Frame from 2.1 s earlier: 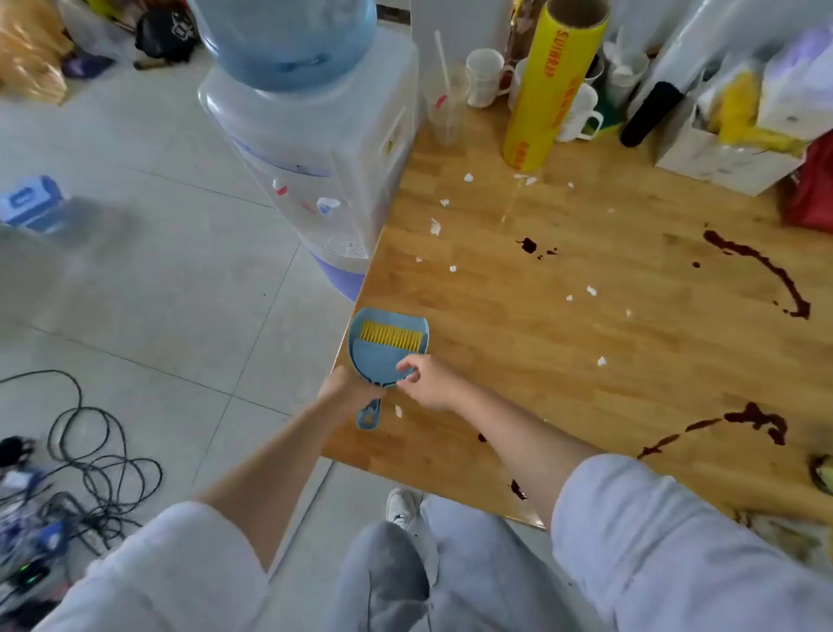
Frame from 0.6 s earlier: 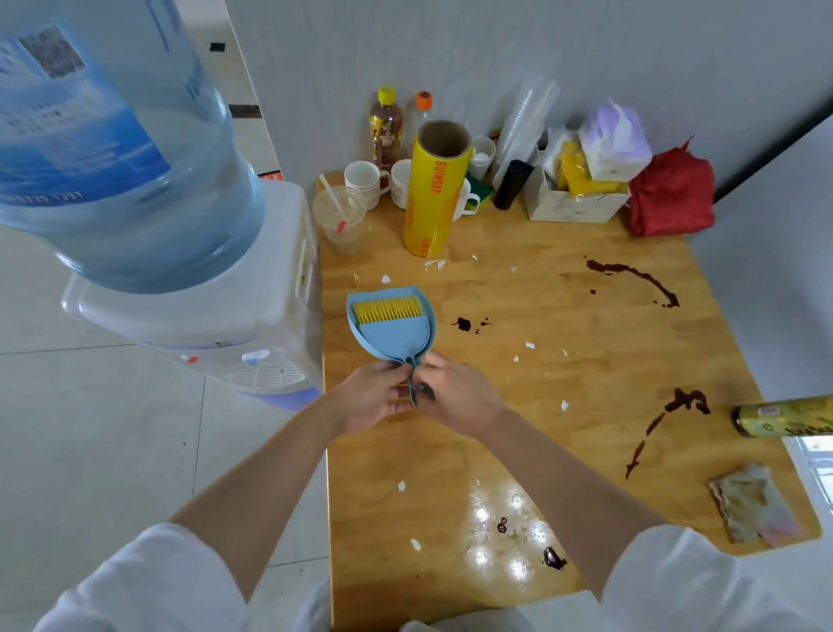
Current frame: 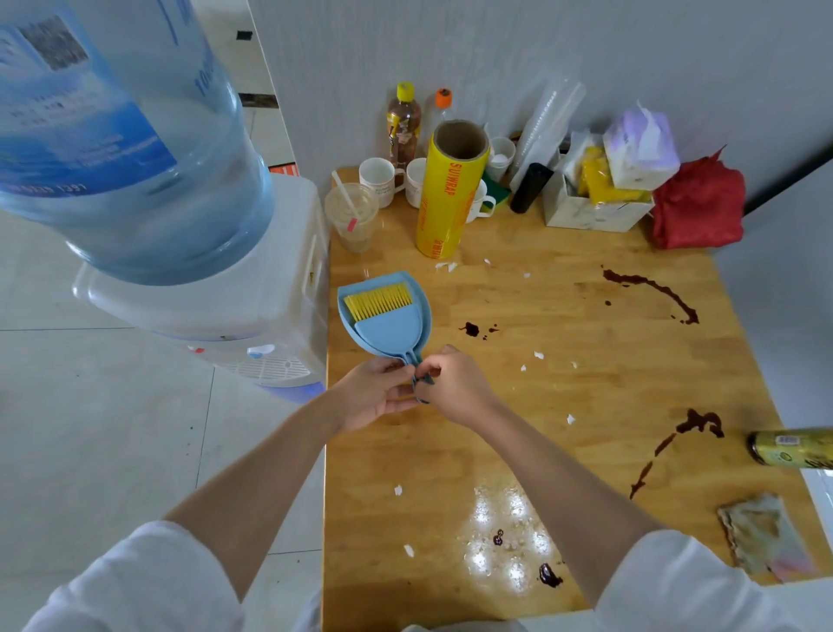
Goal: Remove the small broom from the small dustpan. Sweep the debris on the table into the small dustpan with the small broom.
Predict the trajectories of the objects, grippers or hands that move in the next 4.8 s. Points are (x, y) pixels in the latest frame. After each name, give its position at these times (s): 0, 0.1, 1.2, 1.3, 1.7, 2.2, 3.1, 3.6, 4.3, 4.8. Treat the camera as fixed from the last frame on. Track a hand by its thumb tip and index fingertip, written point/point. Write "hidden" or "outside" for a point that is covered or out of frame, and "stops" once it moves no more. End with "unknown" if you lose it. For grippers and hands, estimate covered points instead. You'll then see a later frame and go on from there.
small blue dustpan: (385, 321) (382, 318) (378, 311) (377, 311) (419, 315) (409, 286) (356, 330) (329, 366) (280, 402) (277, 410)
small blue broom with yellow bristles: (387, 318) (383, 314) (395, 311) (401, 310) (432, 288) (559, 246) (469, 264) (425, 266) (393, 308) (391, 325)
white debris scraps: (445, 266) (445, 266) (445, 266) (445, 266) (445, 266) (445, 266) (424, 271) (383, 301) (373, 353) (368, 378)
left hand: (416, 370)/(424, 364) (416, 364)/(423, 358) (419, 359)/(426, 354) (418, 360)/(423, 356) (414, 357)/(425, 357) (388, 313)/(389, 334) (338, 354)/(329, 382) (309, 389)/(305, 417) (258, 425)/(244, 456) (253, 425)/(237, 456)
right hand: (415, 387)/(414, 380) (415, 378)/(414, 372) (423, 362)/(427, 368) (437, 356)/(442, 359) (466, 298)/(468, 299) (577, 246)/(570, 259) (485, 249)/(484, 267) (439, 252)/(435, 262) (408, 295)/(408, 305) (410, 316)/(409, 329)

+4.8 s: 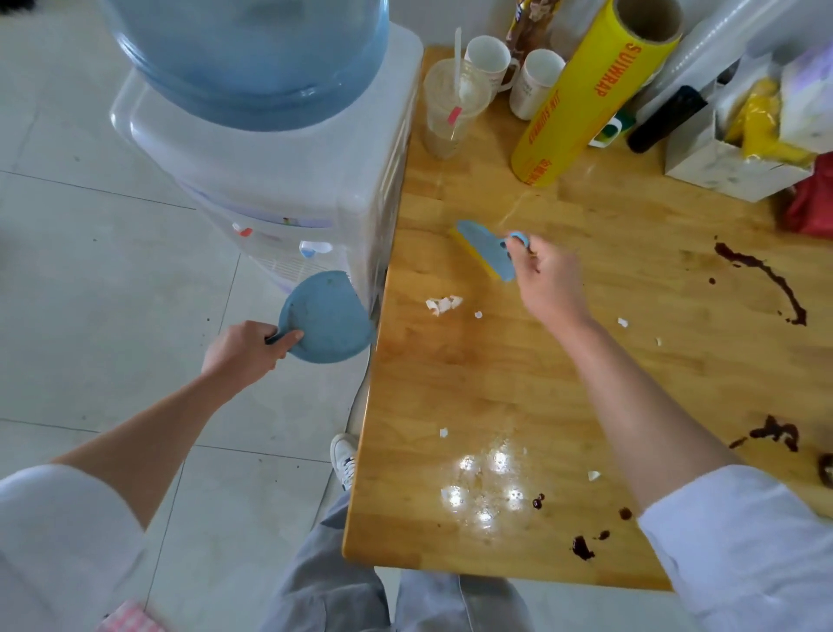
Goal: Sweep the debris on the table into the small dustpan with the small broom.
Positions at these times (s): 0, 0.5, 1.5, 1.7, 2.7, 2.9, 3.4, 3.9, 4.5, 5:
small blue dustpan: (325, 319) (324, 322) (351, 322) (350, 326) (317, 345) (320, 325) (481, 327) (520, 352) (491, 361) (488, 397)
small blue broom with yellow bristles: (485, 249) (461, 266) (397, 305) (472, 288) (384, 332) (477, 313) (680, 308) (640, 340) (594, 365) (672, 397)
white debris scraps: (444, 305) (444, 305) (386, 321) (388, 324) (302, 364) (304, 349) (461, 350) (496, 372) (470, 386) (465, 419)
left hand: (298, 330)/(276, 359) (289, 326)/(270, 352) (320, 315)/(320, 319) (318, 320)/(318, 325) (268, 348)/(266, 361) (270, 331)/(262, 350) (436, 332)/(420, 353) (479, 353)/(458, 375) (453, 369)/(437, 396) (446, 402)/(423, 425)
right hand: (513, 242)/(504, 258) (479, 251)/(489, 283) (422, 285)/(411, 283) (501, 271)/(486, 272) (414, 317)/(400, 317) (516, 297)/(496, 299) (725, 307)/(700, 301) (662, 344)/(642, 339) (613, 367)/(594, 361) (701, 388)/(679, 388)

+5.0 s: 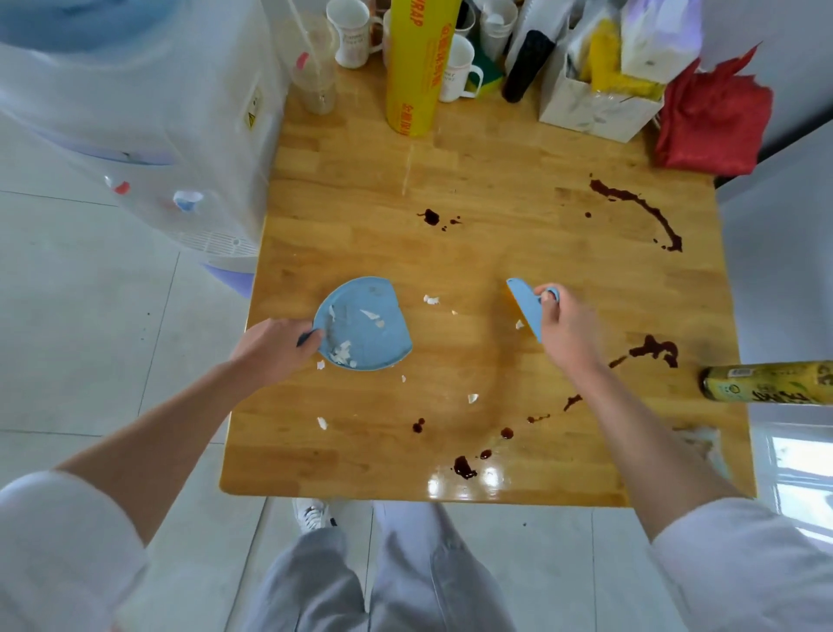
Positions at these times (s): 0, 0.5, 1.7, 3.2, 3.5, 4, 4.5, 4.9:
small blue dustpan: (361, 324) (338, 345) (251, 341) (203, 375) (223, 393) (246, 431) (269, 481) (280, 495)
small blue broom with yellow bristles: (527, 306) (532, 345) (474, 293) (255, 283) (293, 320) (374, 355) (347, 282) (296, 368)
white debris scraps: (344, 349) (320, 370) (236, 369) (191, 406) (214, 427) (246, 466) (273, 519) (286, 533)
left hand: (318, 330)/(293, 351) (291, 350)/(266, 370) (199, 355)/(177, 381) (146, 395)/(132, 422) (166, 421)/(160, 448) (199, 474)/(206, 502) (230, 535)/(238, 563) (245, 550)/(256, 576)
right hand: (549, 293)/(534, 298) (559, 335)/(548, 334) (492, 290)/(485, 286) (273, 285)/(266, 290) (326, 324)/(313, 325) (385, 341)/(380, 345) (366, 277)/(356, 279) (309, 345)/(303, 357)

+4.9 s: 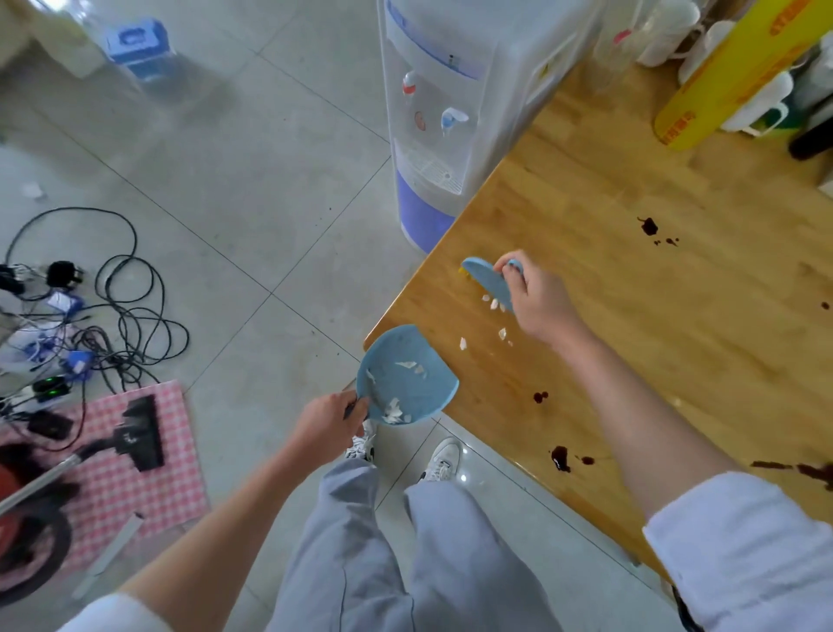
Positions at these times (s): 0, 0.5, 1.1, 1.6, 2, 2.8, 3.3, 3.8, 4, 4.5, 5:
small blue dustpan: (405, 377) (392, 428) (415, 431) (423, 425) (421, 428) (421, 424) (419, 425) (420, 425) (420, 425) (419, 424) (411, 425)
small blue broom with yellow bristles: (487, 280) (532, 293) (495, 321) (489, 324) (436, 391) (524, 305) (534, 304) (499, 326) (482, 343) (449, 338) (424, 354)
white debris scraps: (394, 408) (382, 460) (409, 456) (422, 446) (414, 447) (412, 443) (411, 443) (411, 444) (411, 444) (409, 444) (399, 449)
left hand: (361, 398)/(359, 423) (345, 452)/(342, 476) (380, 454)/(375, 473) (388, 457)/(387, 455) (391, 436)/(389, 454) (389, 447)/(385, 458) (389, 438)/(386, 456) (390, 439)/(385, 458) (392, 468)/(385, 465) (394, 446)/(383, 462) (378, 448)/(370, 465)
right hand: (510, 266)/(497, 274) (555, 285)/(538, 291) (518, 310)/(503, 315) (517, 312)/(502, 317) (460, 377)/(446, 383) (557, 288)/(541, 293) (567, 282)/(550, 288) (534, 307)/(515, 314) (504, 331)/(490, 336) (473, 328)/(458, 333) (445, 350)/(434, 352)

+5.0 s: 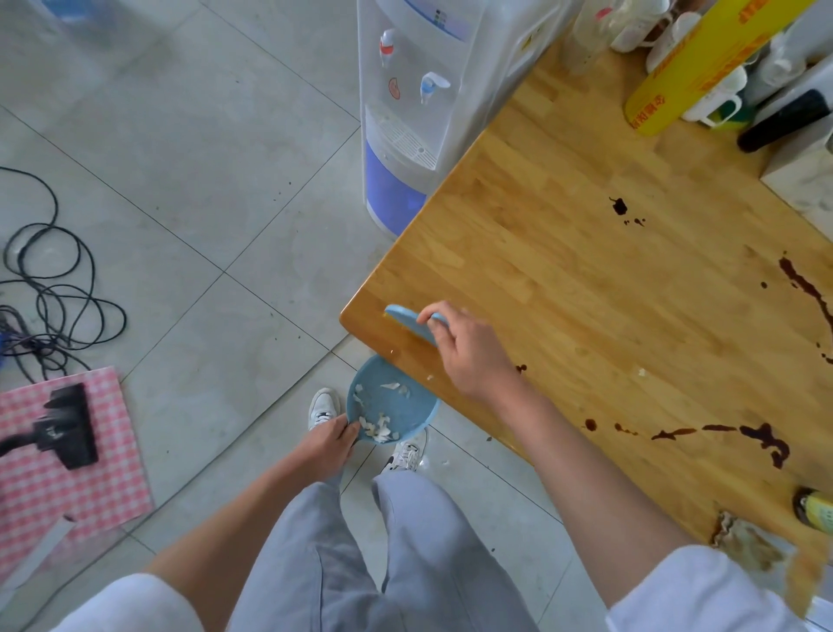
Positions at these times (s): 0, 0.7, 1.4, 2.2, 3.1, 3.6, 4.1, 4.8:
small blue broom with yellow bristles: (411, 323) (436, 374) (433, 371) (731, 379) (634, 325) (573, 267) (463, 332) (454, 343)
left hand: (355, 427)/(348, 444) (358, 426)/(349, 447) (361, 423)/(355, 437) (363, 417)/(355, 434) stops
right hand: (434, 318)/(421, 321) (470, 374)/(451, 371) (465, 377)/(446, 375) (787, 397)/(759, 385) (683, 331)/(663, 325) (627, 266)/(607, 262) (507, 320)/(488, 324) (492, 345)/(473, 344)

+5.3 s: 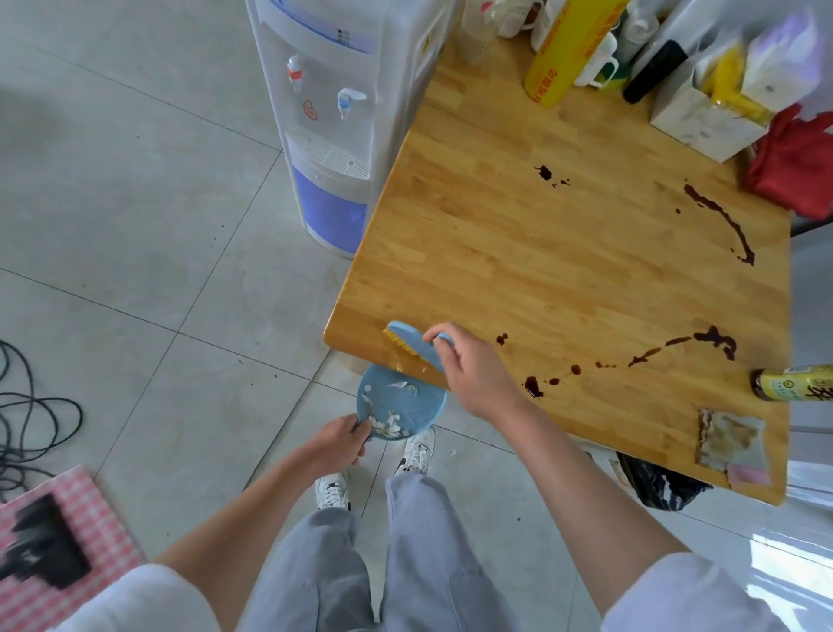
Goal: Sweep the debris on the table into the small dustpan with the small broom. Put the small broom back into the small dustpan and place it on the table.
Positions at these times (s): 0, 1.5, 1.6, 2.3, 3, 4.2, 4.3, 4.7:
small blue dustpan: (398, 404) (403, 405) (402, 404) (394, 409) (378, 338) (432, 223) (424, 224) (390, 245)
small blue broom with yellow bristles: (415, 344) (456, 351) (465, 343) (446, 360) (395, 288) (436, 223) (425, 221) (390, 242)
white debris scraps: (388, 424) (390, 423) (389, 423) (381, 433) (370, 370) hidden hidden hidden
left hand: (367, 421)/(364, 442) (369, 421)/(368, 442) (368, 421)/(368, 442) (360, 430)/(358, 452) (349, 374)/(354, 400) (421, 298)/(419, 296) (402, 295)/(407, 298) (370, 312)/(382, 304)
right hand: (439, 338)/(424, 341) (499, 349)/(486, 348) (509, 344)/(495, 341) (490, 346)/(474, 342) (430, 305)/(408, 295) (426, 278)/(427, 276) (416, 275)/(415, 273) (387, 301)/(380, 296)

